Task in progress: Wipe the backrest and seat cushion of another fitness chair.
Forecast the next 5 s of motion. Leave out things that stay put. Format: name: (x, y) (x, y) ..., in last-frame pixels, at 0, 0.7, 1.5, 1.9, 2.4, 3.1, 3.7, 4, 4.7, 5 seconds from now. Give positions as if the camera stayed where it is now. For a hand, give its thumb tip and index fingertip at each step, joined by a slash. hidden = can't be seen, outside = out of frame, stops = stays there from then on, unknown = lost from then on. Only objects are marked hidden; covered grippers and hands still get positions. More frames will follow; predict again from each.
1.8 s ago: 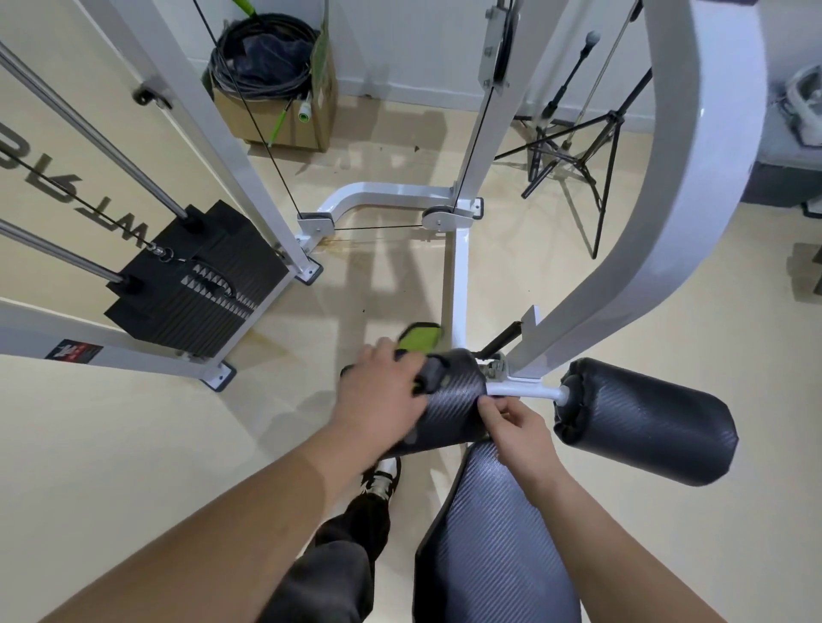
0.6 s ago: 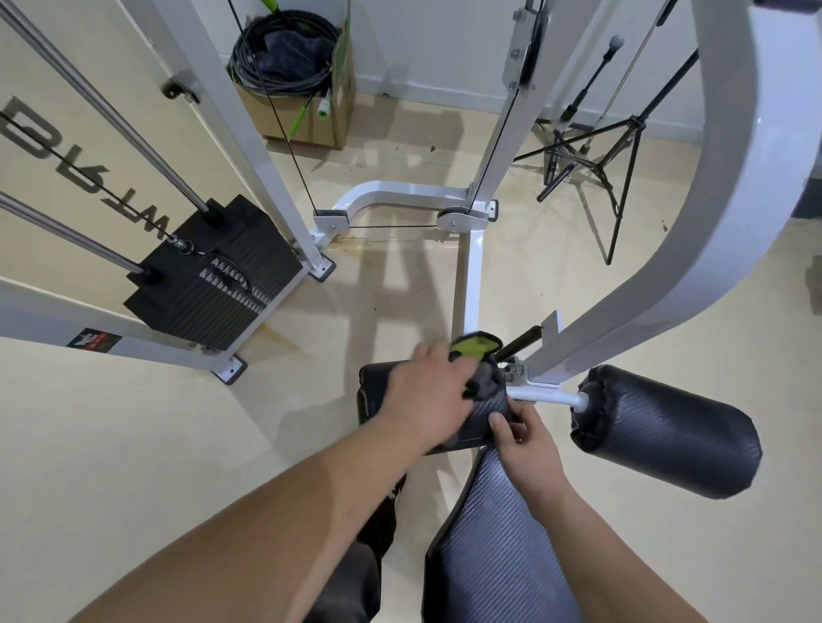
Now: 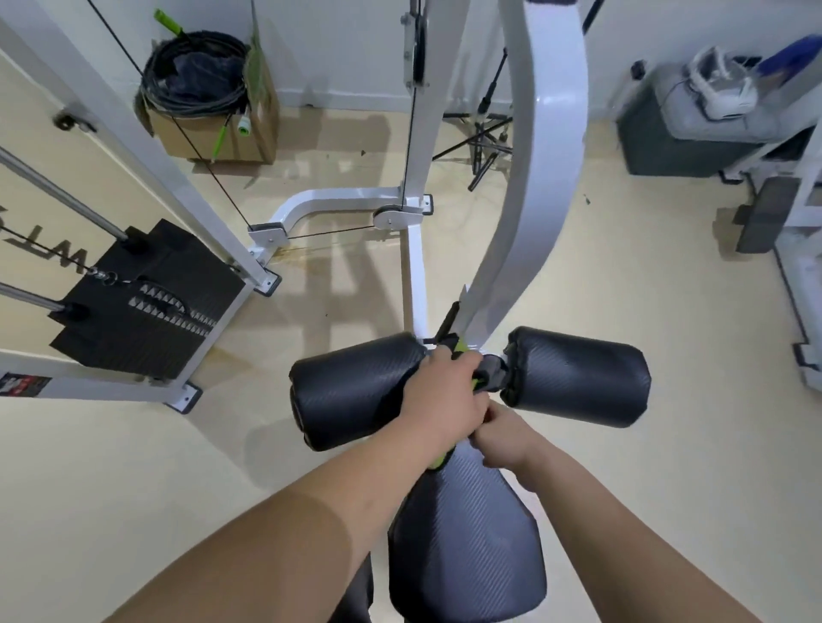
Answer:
gray and green cleaning cloth: (473, 369) (577, 345) (637, 376) (597, 334) (653, 369) (572, 354) (580, 343) (630, 355) (625, 346) (577, 325)
left hand: (479, 392)/(476, 359) (581, 380)/(572, 341) (613, 415)/(629, 372) (601, 364)/(585, 322) (652, 402)/(643, 367) (565, 387)/(560, 356) (593, 361)/(573, 317) (645, 387)/(628, 359) (623, 354)/(608, 333) (583, 343)/(564, 328)
right hand: (481, 434)/(464, 431) (651, 387)/(645, 371) (651, 371)/(638, 377) (654, 399)/(650, 373) (648, 408)/(645, 372) (652, 384)/(650, 363) (642, 419)/(647, 396) (647, 386)/(660, 368) (644, 402)/(659, 398) (648, 399)/(669, 405)

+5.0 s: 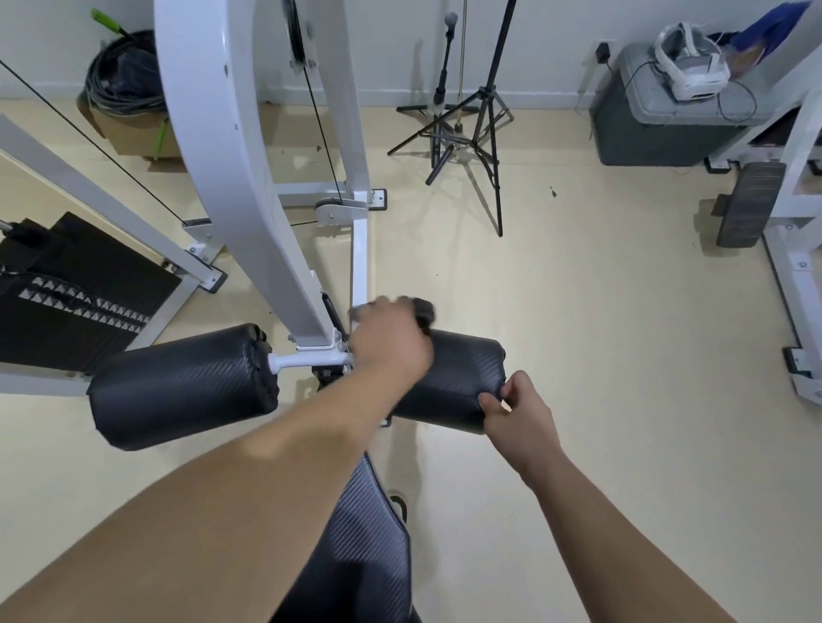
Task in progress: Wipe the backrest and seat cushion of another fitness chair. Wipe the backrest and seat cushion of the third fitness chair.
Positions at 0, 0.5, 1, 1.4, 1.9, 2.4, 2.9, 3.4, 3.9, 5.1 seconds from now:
gray and green cleaning cloth: (414, 315) (355, 386) (146, 598) outside outside hidden hidden hidden hidden hidden
left hand: (416, 335)/(404, 318) (358, 414)/(356, 371) (155, 619)/(147, 551) outside outside unknown
right hand: (488, 399)/(506, 406) (476, 431)/(484, 455) (185, 554)/(191, 596) outside outside unknown

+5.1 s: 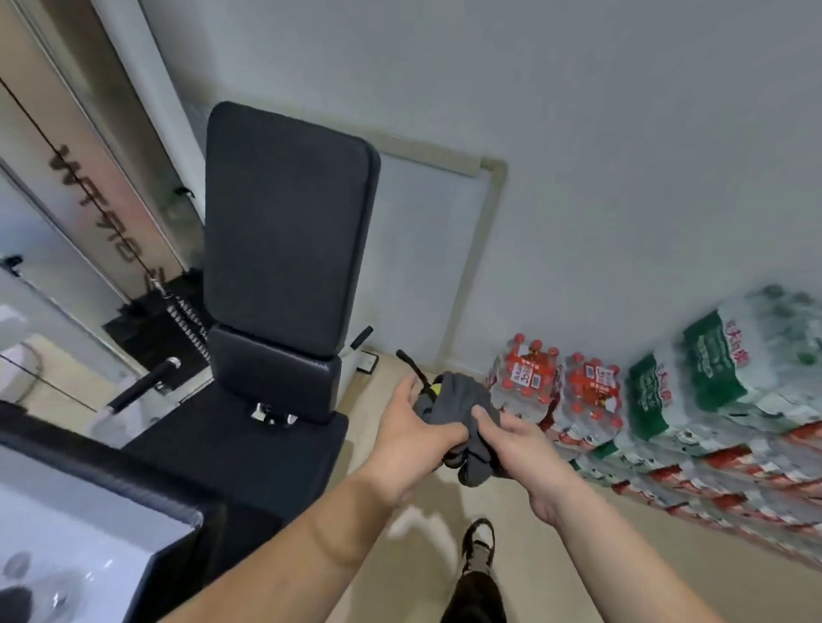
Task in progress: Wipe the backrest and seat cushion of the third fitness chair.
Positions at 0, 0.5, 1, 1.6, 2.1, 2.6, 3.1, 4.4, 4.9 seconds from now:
gray and green cleaning cloth: (460, 420) (363, 267) (321, 148) (353, 152) (330, 158) (321, 146) (307, 96) (249, 85) (365, 106)
left hand: (467, 432)/(429, 377) (377, 258)/(352, 254) (352, 167)/(310, 135) (359, 167)/(333, 131) (332, 167)/(303, 141) (326, 156)/(300, 129) (305, 110)/(295, 79) (245, 84)/(235, 75) (364, 121)/(358, 90)
right hand: (474, 404)/(462, 420) (369, 249)/(366, 262) (346, 123)/(342, 124) (344, 127)/(342, 136) (338, 130)/(339, 133) (332, 132)/(351, 141) (330, 129)/(349, 138) (347, 137)/(342, 124) (394, 160)/(378, 159)

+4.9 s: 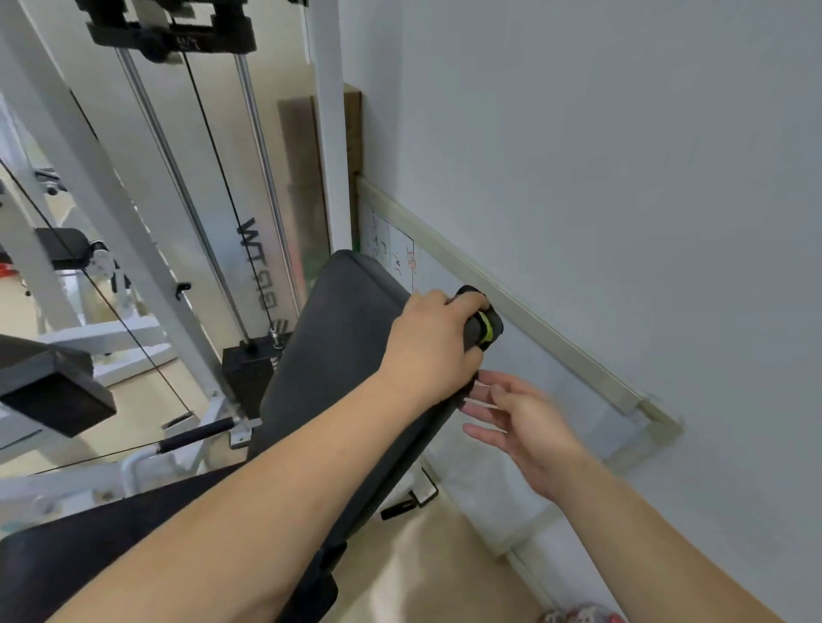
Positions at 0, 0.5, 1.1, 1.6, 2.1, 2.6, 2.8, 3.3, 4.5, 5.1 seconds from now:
gray and green cleaning cloth: (478, 324) (446, 436) (343, 467) (347, 313) (325, 348) (283, 425) (284, 377) (293, 473) (301, 524) (365, 457)
left hand: (468, 342)/(479, 301) (430, 449)/(438, 399) (334, 463)/(329, 461) (351, 333)/(324, 302) (340, 364)/(308, 340) (289, 440)/(263, 430) (288, 389)/(266, 378) (301, 484)/(276, 483) (313, 532)/(287, 532) (376, 476)/(341, 450)
right hand: (493, 393)/(475, 379) (489, 421)/(476, 418) (410, 405)/(413, 429) (363, 290)/(386, 293) (347, 282)/(368, 267) (333, 297)/(380, 288) (331, 301)/(380, 289) (332, 305)/(382, 283) (397, 352)/(428, 320) (434, 356)/(429, 326)

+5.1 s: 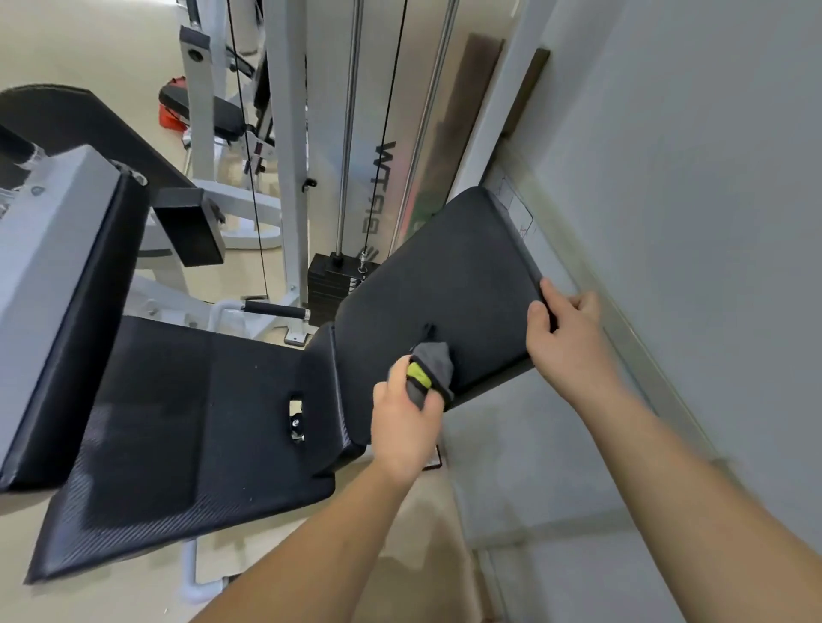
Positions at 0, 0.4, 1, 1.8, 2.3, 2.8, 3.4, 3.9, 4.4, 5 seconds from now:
gray and green cleaning cloth: (428, 371) (488, 300) (470, 168) (421, 219) (390, 252) (414, 211) (458, 282) (396, 393) (438, 373) (329, 378)
left hand: (431, 391)/(409, 356) (486, 320)/(478, 280) (460, 171)/(473, 157) (432, 218)/(425, 229) (395, 256)/(393, 258) (417, 205)/(415, 201) (452, 302)/(450, 246) (387, 421)/(395, 385) (421, 413)/(441, 423) (325, 383)/(318, 349)
right hand: (539, 306)/(543, 281) (538, 269)/(539, 296) (484, 187)/(503, 208) (438, 190)/(484, 193) (441, 191)/(488, 196) (499, 198)/(489, 218) (560, 295)/(545, 299) (492, 406)/(482, 412) (483, 437)/(450, 432) (363, 368)/(353, 380)

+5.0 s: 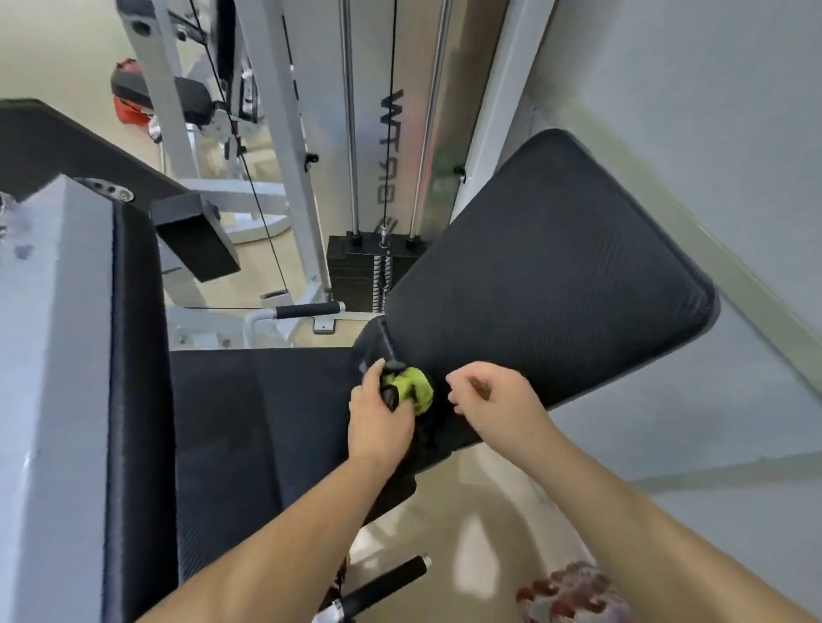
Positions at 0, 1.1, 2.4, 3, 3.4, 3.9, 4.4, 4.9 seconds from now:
gray and green cleaning cloth: (406, 390) (382, 297) (368, 352) (386, 346) (370, 307) (430, 482) (389, 414) (392, 422)
left hand: (405, 398)/(385, 359) (386, 304)/(381, 300) (374, 355)/(365, 348) (391, 366)/(387, 340) (375, 316)/(370, 300) (430, 484)/(421, 464) (404, 444)/(377, 398) (406, 438)/(389, 399)
right hand: (457, 382)/(450, 398) (376, 289)/(394, 284) (380, 303)/(382, 297) (387, 300)/(395, 297) (417, 331)/(424, 326) (435, 415)/(441, 418) (427, 428)/(439, 425) (416, 431)/(428, 421)

